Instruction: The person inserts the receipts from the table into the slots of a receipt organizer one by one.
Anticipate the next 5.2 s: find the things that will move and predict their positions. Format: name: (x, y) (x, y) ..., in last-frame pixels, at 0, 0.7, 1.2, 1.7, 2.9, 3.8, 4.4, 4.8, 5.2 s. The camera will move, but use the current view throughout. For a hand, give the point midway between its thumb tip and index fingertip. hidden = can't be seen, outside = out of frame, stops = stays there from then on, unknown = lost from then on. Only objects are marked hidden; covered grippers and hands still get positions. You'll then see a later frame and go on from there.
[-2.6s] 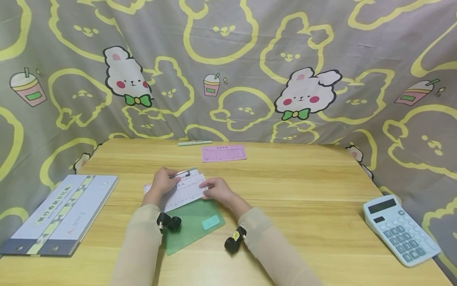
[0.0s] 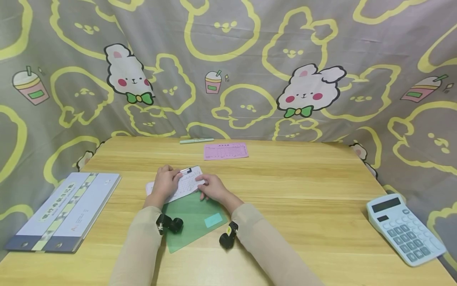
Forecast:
pink paper receipt: (226, 151) (226, 151) (226, 151) (226, 151) (228, 154) (232, 163) (235, 163) (236, 163) (237, 166)
right hand: (196, 184) (196, 183) (203, 174) (232, 148) (239, 158) (244, 159) (246, 160) (251, 161) (252, 165)

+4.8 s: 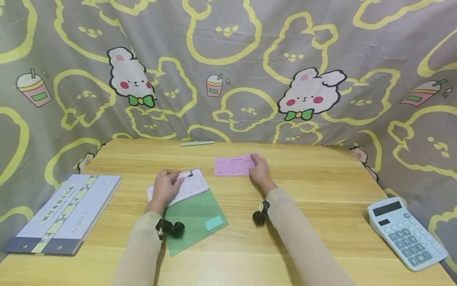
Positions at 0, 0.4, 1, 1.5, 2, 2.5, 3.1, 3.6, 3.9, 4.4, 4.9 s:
pink paper receipt: (236, 165) (238, 169) (241, 170) (224, 173) (203, 192) (189, 194) (185, 194) (185, 194) (185, 195) (183, 194) (183, 192)
right hand: (252, 163) (253, 167) (258, 167) (242, 171) (222, 185) (206, 191) (200, 191) (200, 192) (203, 196) (198, 191) (199, 190)

